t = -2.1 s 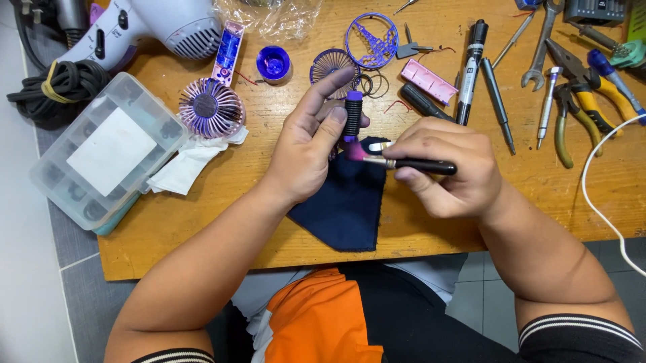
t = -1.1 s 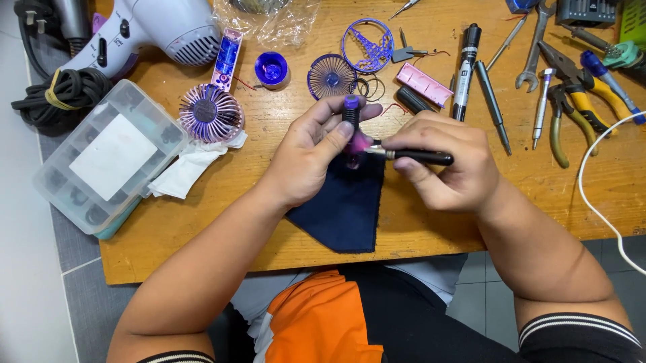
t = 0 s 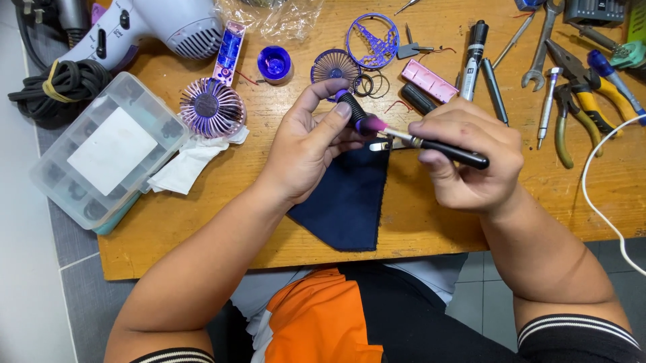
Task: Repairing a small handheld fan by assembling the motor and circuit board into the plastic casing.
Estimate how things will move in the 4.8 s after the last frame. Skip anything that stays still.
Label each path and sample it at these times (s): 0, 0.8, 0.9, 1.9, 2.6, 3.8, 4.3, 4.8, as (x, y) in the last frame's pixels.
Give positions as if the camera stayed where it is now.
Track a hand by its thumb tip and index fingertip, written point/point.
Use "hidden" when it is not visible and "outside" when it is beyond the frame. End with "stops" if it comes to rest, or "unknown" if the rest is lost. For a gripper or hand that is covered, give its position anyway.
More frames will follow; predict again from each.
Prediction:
black makeup brush with pink bristles: (424, 143) (411, 158) (416, 155) (434, 125) (428, 148) (430, 122) (442, 131) (417, 152)
black and purple battery with wired circuit board: (353, 111) (349, 107) (351, 109) (356, 114) (356, 112) (363, 126) (361, 122) (359, 116)
left hand: (347, 109)/(347, 88) (343, 108)/(344, 83) (345, 109)/(347, 84) (350, 114)/(356, 84) (349, 116)/(356, 84) (355, 121)/(370, 84) (362, 131)/(370, 84) (350, 122)/(365, 96)
right hand: (417, 157)/(409, 130) (410, 167)/(399, 144) (414, 166)/(403, 141) (428, 140)/(422, 118) (424, 157)/(411, 134) (430, 133)/(418, 116) (440, 136)/(425, 120) (418, 153)/(404, 141)

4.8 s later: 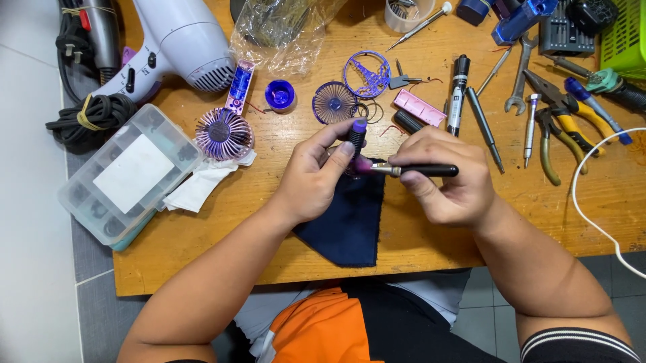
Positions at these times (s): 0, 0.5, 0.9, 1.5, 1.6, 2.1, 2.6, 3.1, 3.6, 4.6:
black makeup brush with pink bristles: (406, 169) (418, 153) (414, 148) (414, 161) (408, 152) (394, 179) (407, 158) (391, 172) (403, 170) (405, 156)
left hand: (347, 145)/(361, 121) (348, 143)/(358, 108) (357, 150)/(360, 106) (349, 148)/(351, 100) (351, 149)/(354, 104) (345, 148)/(350, 103) (346, 141)/(353, 105) (345, 139)/(351, 102) (339, 138)/(348, 104) (345, 142)/(362, 116)
right hand: (406, 170)/(395, 160) (411, 164)/(400, 144) (410, 161)/(399, 142) (411, 166)/(397, 150) (404, 165)/(392, 149) (391, 180)/(379, 172) (399, 173)/(388, 152) (392, 177)/(381, 164) (402, 178)/(391, 163) (399, 172)/(391, 151)

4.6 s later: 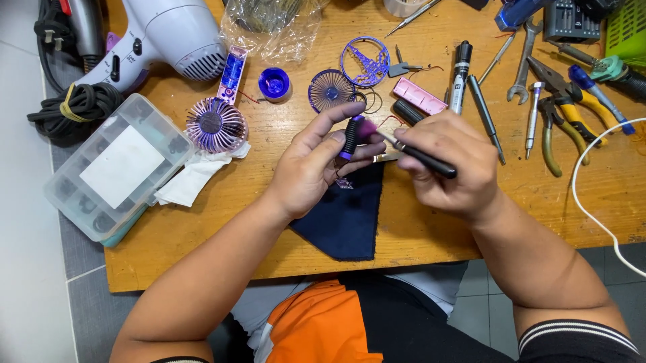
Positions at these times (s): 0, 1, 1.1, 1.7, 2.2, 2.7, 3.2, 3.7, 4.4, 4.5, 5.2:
black makeup brush with pink bristles: (407, 148) (432, 128) (429, 140) (429, 139) (440, 139) (418, 145) (416, 165) (480, 83) (460, 89) stops
black and purple battery with wired circuit board: (351, 137) (350, 131) (352, 130) (351, 127) (355, 130) (353, 144) (351, 139) (354, 139) (403, 135) (399, 141) (437, 124)
pink handheld fan casing: (217, 116) (217, 116) (217, 116) (217, 116) (217, 116) (217, 116) (217, 116) (217, 116) (217, 116) (219, 126) (274, 185)
left hand: (343, 133)/(361, 105) (354, 145)/(364, 107) (353, 143)/(352, 97) (357, 137)/(341, 111) (353, 138)/(354, 116) (348, 135)/(354, 125) (349, 135)/(351, 124) (362, 146)/(358, 125) (271, 122)/(217, 77) (254, 122)/(200, 78) (297, 198)/(274, 137)
right hand: (400, 165)/(391, 143) (424, 142)/(416, 119) (425, 147)/(414, 125) (434, 137)/(417, 127) (440, 149)/(426, 127) (418, 160)/(408, 135) (418, 168)/(406, 149) (434, 114)/(463, 85) (406, 139)/(396, 123) (402, 144)/(393, 124) (442, 123)/(428, 102)

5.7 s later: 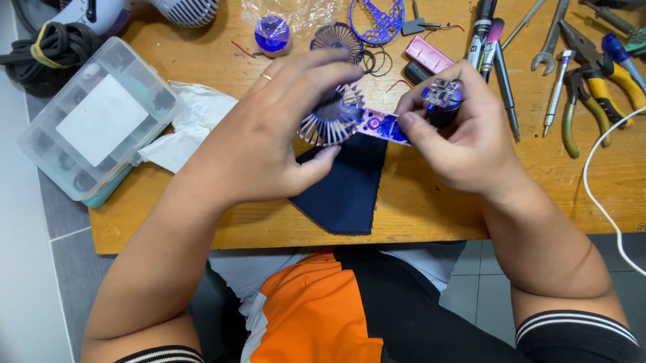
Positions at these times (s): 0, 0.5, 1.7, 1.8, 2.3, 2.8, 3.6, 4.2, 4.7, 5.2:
black and purple battery with wired circuit board: (442, 108) (444, 109) (417, 102) (418, 103) (433, 121) (436, 125) (430, 120) (396, 94) (413, 88) (413, 104)
pink handheld fan casing: (341, 116) (345, 71) (337, 89) (336, 87) (336, 86) (339, 90) (343, 114) (341, 122) stops
left hand: (333, 142)/(356, 71) (338, 98)/(357, 87) (346, 122)/(353, 111) (344, 118)/(353, 111) (342, 114)/(350, 111) (340, 108)/(344, 105) (343, 118)/(339, 97) (343, 120)/(323, 87) (343, 116)/(325, 105) (335, 103)/(317, 85)
right hand: (404, 120)/(421, 97) (403, 108)/(426, 103) (418, 116)/(416, 82) (419, 116)/(418, 79) (411, 117)/(407, 106) (406, 110)/(410, 114) (428, 87)/(418, 89) (423, 87)/(414, 95) (446, 85)/(431, 89) (458, 80)/(437, 109)

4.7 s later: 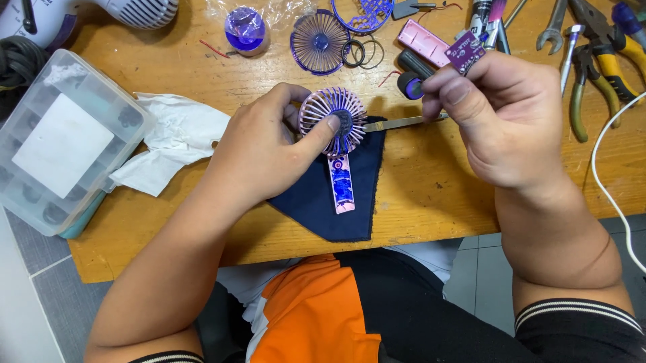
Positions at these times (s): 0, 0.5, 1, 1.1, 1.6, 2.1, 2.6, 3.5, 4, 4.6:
black and purple battery with wired circuit board: (411, 86) (412, 104) (392, 117) (395, 120) (386, 122) (396, 121) (467, 63) (425, 121) (398, 146) (398, 112)
pink handheld fan casing: (333, 131) (331, 128) (329, 132) (329, 132) (329, 132) (329, 132) (329, 132) (331, 107) (316, 100) (302, 92)
dark blue fan blade rotor: hidden hidden hidden hidden hidden hidden hidden (329, 89) (317, 84) (303, 77)
left hand: (334, 122)/(313, 107) (323, 108)/(301, 87) outside/(382, 360) outside/(369, 356) (425, 351)/(438, 351) unknown
right hand: (449, 83)/(430, 85) (462, 77)/(438, 107) (426, 101)/(414, 119) (423, 99)/(414, 119) (420, 106)/(412, 122) (422, 107)/(414, 123) (536, 40)/(494, 58) (475, 66)/(449, 91) (389, 100)/(389, 126) (381, 106)/(387, 92)

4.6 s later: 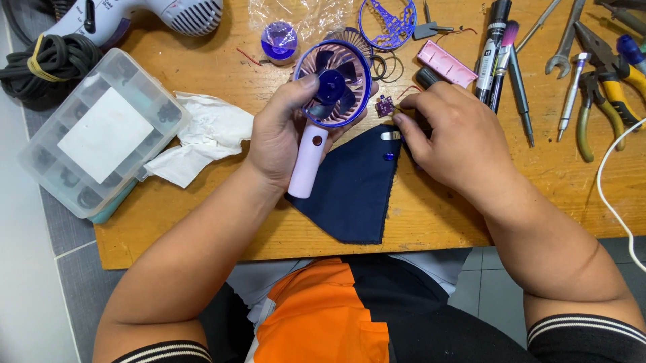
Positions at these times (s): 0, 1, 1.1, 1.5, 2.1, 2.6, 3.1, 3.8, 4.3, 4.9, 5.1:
black and purple battery with wired circuit board: (416, 123) (412, 151) stops
pink handheld fan casing: (328, 100) (332, 101) (332, 99) (345, 108) (373, 130) (381, 136) (383, 138) (375, 130) (374, 135) (377, 138) (385, 144)
dark blue fan blade rotor: (332, 86) (332, 86) (331, 85) (352, 101) (390, 125) hidden hidden hidden hidden hidden hidden
thick black rubber ring: (376, 68) (403, 78) (406, 79) (420, 84) hidden hidden hidden hidden hidden hidden hidden
left hand: (314, 79)/(340, 68) (300, 74)/(333, 57) (301, 71)/(330, 62) (335, 95)/(338, 40) (367, 128)/(371, 80) (394, 186)/(388, 97) (397, 182)/(389, 91) (391, 176)/(371, 76) (386, 171)/(375, 81) (391, 184)/(382, 89) (396, 195)/(388, 97)
right hand: (398, 117)/(405, 105) (375, 72)/(368, 55) (376, 73)/(372, 57) (433, 80)/(427, 81) (378, 147)/(397, 96) (391, 147)/(385, 114) (390, 137)/(397, 108) (445, 114)/(430, 121) (392, 154)/(392, 100) (387, 154)/(386, 117) (394, 156)/(394, 125)

